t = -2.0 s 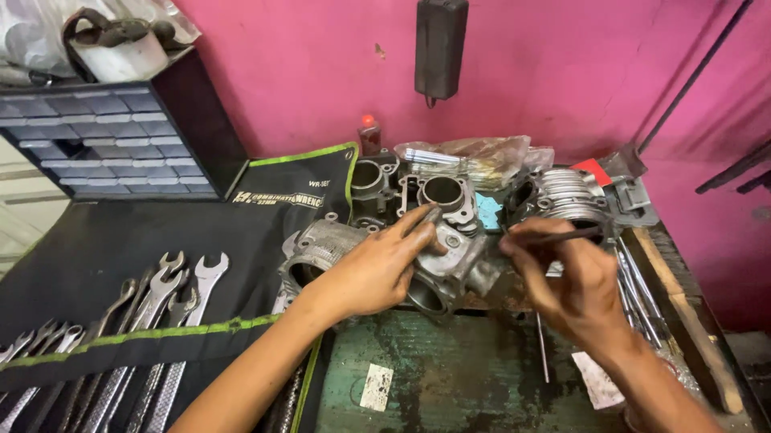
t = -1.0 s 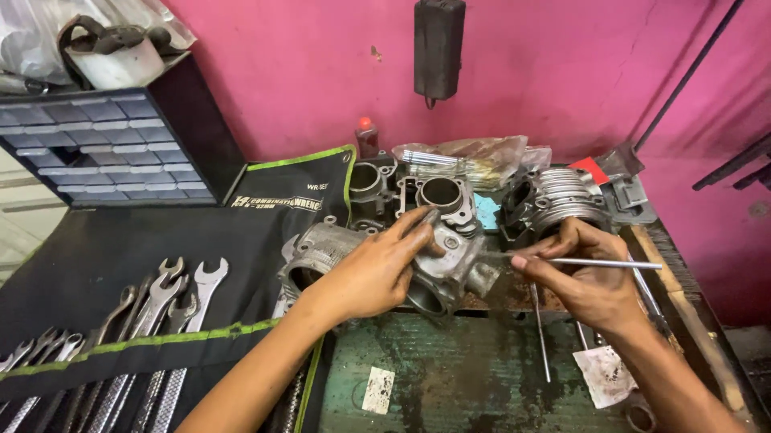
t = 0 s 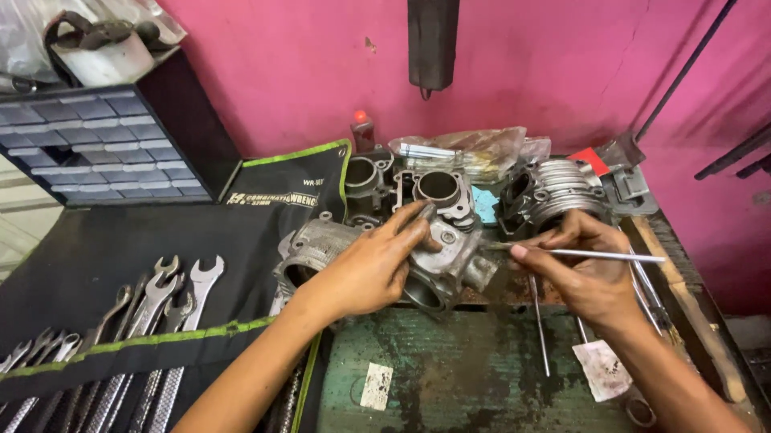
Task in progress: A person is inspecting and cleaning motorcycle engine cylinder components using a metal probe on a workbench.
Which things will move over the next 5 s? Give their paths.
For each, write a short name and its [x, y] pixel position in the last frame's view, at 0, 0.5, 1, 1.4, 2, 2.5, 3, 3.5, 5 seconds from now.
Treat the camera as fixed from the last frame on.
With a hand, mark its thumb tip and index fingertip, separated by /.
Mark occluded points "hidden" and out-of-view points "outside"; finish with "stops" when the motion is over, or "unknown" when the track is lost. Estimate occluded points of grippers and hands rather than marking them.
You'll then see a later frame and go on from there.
left hand: [400, 268]/[433, 226] [401, 269]/[434, 228] [399, 269]/[432, 239] [402, 269]/[431, 236] [402, 269]/[429, 229] [401, 269]/[430, 227] [400, 268]/[429, 231] [401, 265]/[427, 239] [401, 263]/[425, 242]
right hand: [516, 251]/[552, 256] [511, 260]/[551, 261] [514, 267]/[553, 261] [515, 255]/[553, 257] [522, 255]/[547, 239] [515, 257]/[543, 247] [523, 238]/[552, 235] [523, 233]/[547, 236] [518, 241]/[542, 241]

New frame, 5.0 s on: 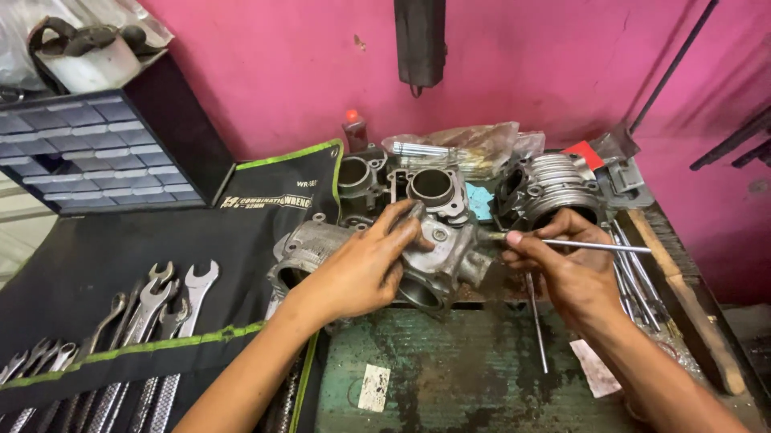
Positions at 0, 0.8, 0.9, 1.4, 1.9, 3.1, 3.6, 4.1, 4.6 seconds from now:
right hand: [512, 237]/[536, 236] [510, 239]/[535, 238] [520, 233]/[551, 230] [513, 233]/[535, 232] [518, 232]/[542, 231] [510, 249]/[535, 247] [510, 252]/[532, 248] [498, 247]/[524, 247] [504, 243]/[526, 240]

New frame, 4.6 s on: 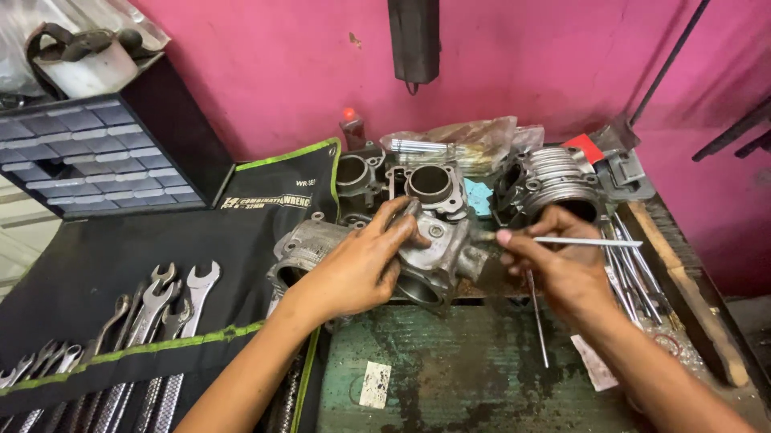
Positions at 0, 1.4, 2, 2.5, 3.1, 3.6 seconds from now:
long metal probe: [560, 239] [566, 245] [568, 260] stops
right hand: [503, 239]/[525, 235] [505, 251]/[531, 243] [494, 262]/[516, 257] [494, 266]/[514, 265] [493, 258]/[512, 258] [490, 257]/[516, 257]

